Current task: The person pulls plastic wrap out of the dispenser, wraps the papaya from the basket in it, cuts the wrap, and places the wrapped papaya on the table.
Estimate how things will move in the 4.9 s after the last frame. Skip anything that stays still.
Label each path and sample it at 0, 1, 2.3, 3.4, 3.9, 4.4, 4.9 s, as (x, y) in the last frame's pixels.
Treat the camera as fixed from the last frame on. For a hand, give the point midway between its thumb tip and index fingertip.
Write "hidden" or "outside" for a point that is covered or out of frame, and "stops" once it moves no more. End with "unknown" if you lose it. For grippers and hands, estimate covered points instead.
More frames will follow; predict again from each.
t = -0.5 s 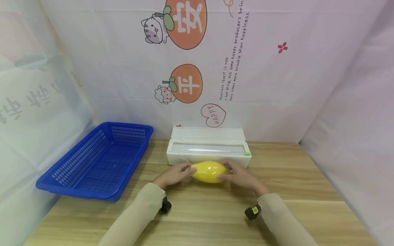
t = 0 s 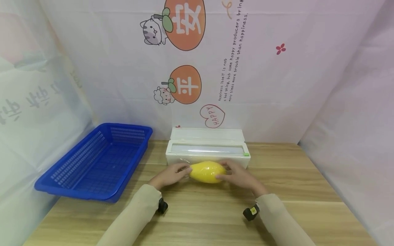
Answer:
left hand: (196, 168) (201, 171) (198, 168) (238, 154) (248, 154) (249, 155) (246, 154)
right hand: (221, 170) (221, 168) (244, 150) (247, 152) stops

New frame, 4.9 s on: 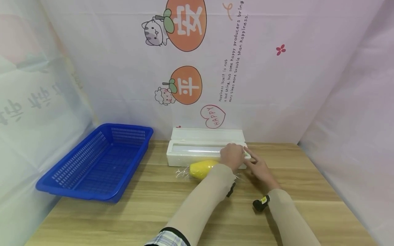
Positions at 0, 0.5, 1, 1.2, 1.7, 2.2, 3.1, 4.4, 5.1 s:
green slide cutter: hidden hidden hidden hidden (230, 154) (227, 154) (211, 154) (199, 152) (188, 152)
left hand: (247, 154) (245, 154) (241, 155) (239, 155) (235, 155) (230, 154) (215, 154) (203, 153) (192, 153)

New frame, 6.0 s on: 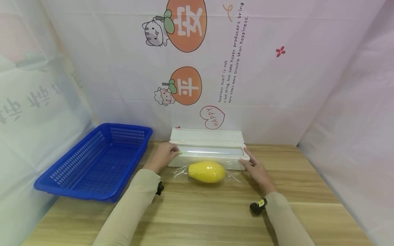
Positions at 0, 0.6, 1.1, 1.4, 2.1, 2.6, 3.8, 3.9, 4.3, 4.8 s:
yellow papaya: (207, 172) (207, 172) (207, 172) (207, 172) (207, 172) (207, 172) (206, 174) (207, 174) (207, 174) (208, 180)
green slide cutter: (180, 152) (175, 152) (174, 152) (173, 152) (172, 152) stops
left hand: (183, 153) (177, 152) (177, 152) (176, 152) (174, 152) (172, 152) (202, 173) (202, 176) (201, 175) (202, 181)
right hand: (247, 153) (247, 153) (247, 153) (247, 153) (247, 153) (247, 153) (224, 171) (221, 175) (219, 175) (221, 180)

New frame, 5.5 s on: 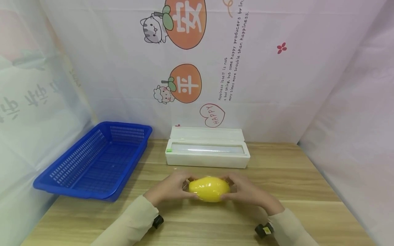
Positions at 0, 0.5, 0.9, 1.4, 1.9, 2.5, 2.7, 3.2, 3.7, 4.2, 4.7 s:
left hand: (203, 188) (202, 188) (201, 181) (204, 177) (207, 182) stops
right hand: (224, 188) (226, 186) (227, 183) (226, 181) (224, 174) (219, 181) (219, 182) (221, 178) stops

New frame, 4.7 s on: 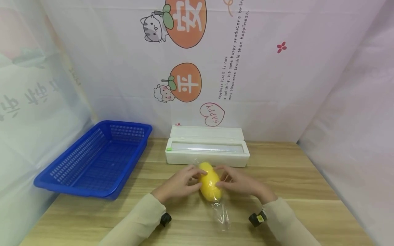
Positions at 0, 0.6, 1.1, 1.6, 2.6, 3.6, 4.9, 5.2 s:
clear plastic wrap sheet: (211, 189) (211, 190) (212, 187) (212, 185) (212, 183) stops
left hand: (208, 180) (206, 190) (215, 199) (212, 193) (208, 195) (213, 191) (214, 184) (215, 183)
right hand: (218, 177) (216, 179) (217, 179) (220, 180) (216, 184) (217, 189) (215, 184) (216, 184)

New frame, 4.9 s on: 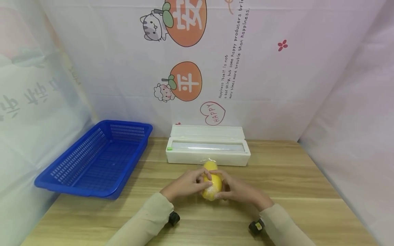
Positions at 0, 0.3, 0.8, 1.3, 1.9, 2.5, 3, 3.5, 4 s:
left hand: (215, 183) (215, 183) (216, 184) (217, 188) (207, 175) (214, 170) (216, 166) stops
right hand: (216, 184) (216, 183) (216, 181) (217, 180) (217, 180) (216, 182) (217, 183) (221, 173) (215, 170)

